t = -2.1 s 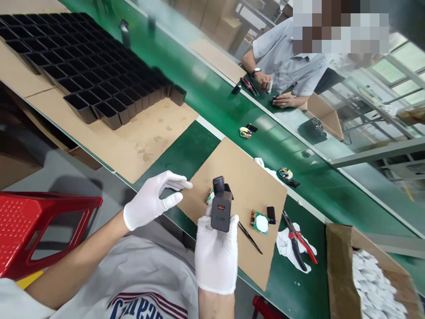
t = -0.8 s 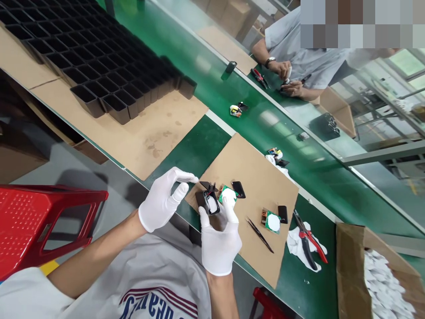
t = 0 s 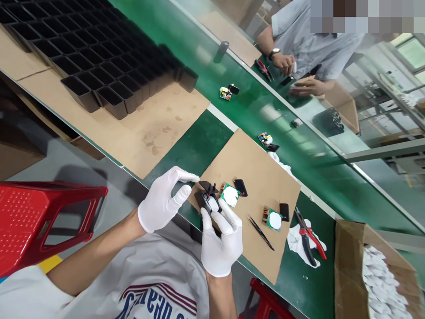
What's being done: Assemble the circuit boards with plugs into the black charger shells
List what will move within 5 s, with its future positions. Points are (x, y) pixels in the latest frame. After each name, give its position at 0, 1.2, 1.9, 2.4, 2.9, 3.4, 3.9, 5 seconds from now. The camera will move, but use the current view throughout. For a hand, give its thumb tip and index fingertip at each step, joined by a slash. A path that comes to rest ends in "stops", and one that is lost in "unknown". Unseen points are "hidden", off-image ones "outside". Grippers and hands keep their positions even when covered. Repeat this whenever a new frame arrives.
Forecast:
black charger shell with board and plug: (207, 201) (206, 196) hidden (326, 98) (307, 71) stops
green circuit board with plug: (267, 141) (267, 141) (267, 141) (267, 141) (267, 141) (236, 42) (311, 22) hidden
black charger shell: hidden hidden hidden hidden hidden hidden (107, 97) (229, 154)
black charger shell: hidden hidden hidden hidden hidden hidden (135, 102) (265, 165)
left hand: (192, 186)/(200, 180) (192, 187)/(200, 180) (191, 185)/(201, 183) (207, 154)/(210, 157) (186, 116)/(186, 112) (136, 109)/(124, 95) (143, 109)/(128, 96) (251, 168)/(254, 168)
right hand: (207, 209)/(211, 209) (207, 209)/(212, 198) (295, 184)/(281, 165) (284, 119)/(301, 116) (232, 97)/(232, 89) (218, 87)/(221, 84) (247, 86)/(250, 89) unknown

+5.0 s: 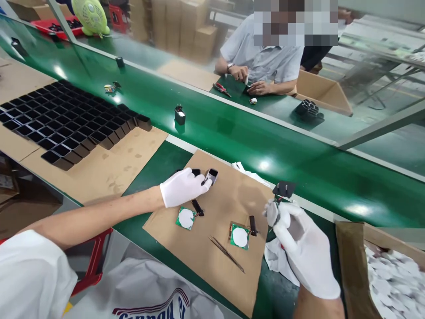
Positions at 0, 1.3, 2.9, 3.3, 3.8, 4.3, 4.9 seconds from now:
green circuit board with plug: hidden hidden (190, 230) (182, 225) (172, 218) (152, 234) (142, 250)
black charger shell: (178, 175) (168, 218) (175, 229) (173, 225) (170, 219) (161, 230) (158, 234)
left hand: (199, 184)/(206, 182) (177, 239)/(178, 193) (186, 246)/(189, 201) (184, 244)/(185, 202) (183, 240)/(176, 202) (165, 233)/(161, 211) (156, 233)/(158, 221)

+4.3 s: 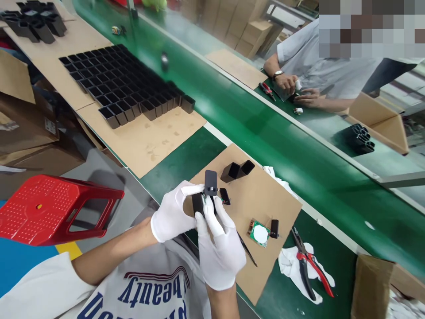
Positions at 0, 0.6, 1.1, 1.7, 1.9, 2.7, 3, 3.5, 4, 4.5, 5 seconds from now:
green circuit board with plug: (207, 205) (193, 214) (190, 209) (192, 205) (194, 204) (201, 205) (202, 205) (201, 205) (197, 204) stops
black charger shell: (200, 206) (186, 220) (184, 211) (183, 202) (187, 200) (194, 199) (196, 198) (193, 199) (192, 197) (191, 201) (211, 209)
left hand: (200, 210)/(204, 189) (188, 208)/(195, 198) (187, 210)/(189, 192) (190, 213)/(188, 197) (196, 213)/(190, 202) (195, 213)/(184, 216) (195, 212)/(184, 218) (195, 213)/(186, 215) (188, 207)/(200, 200) (183, 177)/(188, 178) (184, 183)/(187, 180)
right hand: (204, 214)/(209, 198) (194, 216)/(192, 205) (191, 212)/(202, 205) (197, 214)/(207, 209) (204, 217)/(213, 207) (202, 218)/(208, 204) (203, 217)/(217, 206) (202, 215)/(209, 202) (198, 218)/(195, 209) (194, 217)/(194, 209) (214, 220)/(214, 210)

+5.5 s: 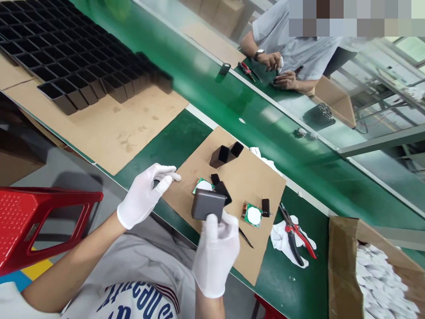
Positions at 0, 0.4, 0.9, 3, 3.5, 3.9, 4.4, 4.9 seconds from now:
green circuit board with plug: (188, 199) (188, 200) (191, 196) (381, 88) stops
green circuit board with plug: (252, 214) (252, 214) (252, 214) (259, 221) (257, 206) (269, 201) (254, 198) (267, 188)
black charger shell: (208, 206) (185, 200) (186, 196) (362, 97) stops
black charger shell: (220, 157) (220, 157) (220, 157) (220, 157) (217, 158) (216, 163) (218, 165) (220, 166)
left hand: (174, 174)/(176, 170) (173, 175)/(176, 170) (173, 179)/(178, 173) (211, 174)/(213, 163) (218, 167)/(224, 155) (216, 170)/(222, 158) (217, 171)/(225, 159) (219, 173)/(227, 160)
right hand: (208, 213)/(208, 207) (190, 206)/(201, 199) (188, 210)/(185, 197) (251, 213)/(253, 214) (255, 210)/(252, 201) (267, 194)/(270, 205) (249, 200)/(253, 191) (259, 189)/(268, 181)

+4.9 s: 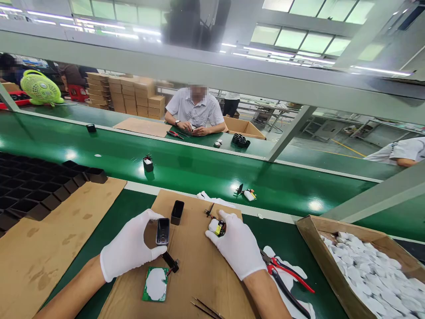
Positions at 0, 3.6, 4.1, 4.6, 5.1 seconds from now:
green circuit board with plug: (216, 228) hidden hidden (192, 274) (166, 301)
black charger shell: (163, 231) hidden hidden (185, 272) (162, 299)

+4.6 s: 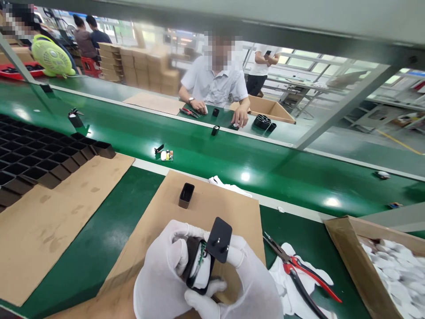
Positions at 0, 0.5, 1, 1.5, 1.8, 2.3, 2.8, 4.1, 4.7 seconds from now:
green circuit board with plug: (201, 269) (167, 306) (83, 304) (177, 269) (215, 255) (261, 238) (227, 244) hidden (231, 240)
black charger shell: (193, 264) (160, 301) (73, 304) (150, 284) (167, 286) (244, 240) (222, 244) (194, 274) (227, 241)
left hand: (210, 252)/(204, 237) (166, 302)/(152, 283) (90, 306)/(48, 297) outside/(8, 306) (84, 270)/(85, 253) (105, 265)/(109, 249) (108, 266)/(108, 251) (148, 198)/(146, 199) (151, 205)/(149, 206)
right hand: (194, 279)/(200, 241) (154, 318)/(151, 266) outside (162, 278)/(146, 260) (169, 278)/(161, 264) (254, 258)/(269, 237) (228, 252)/(237, 231) (201, 268)/(181, 249) (230, 249)/(228, 235)

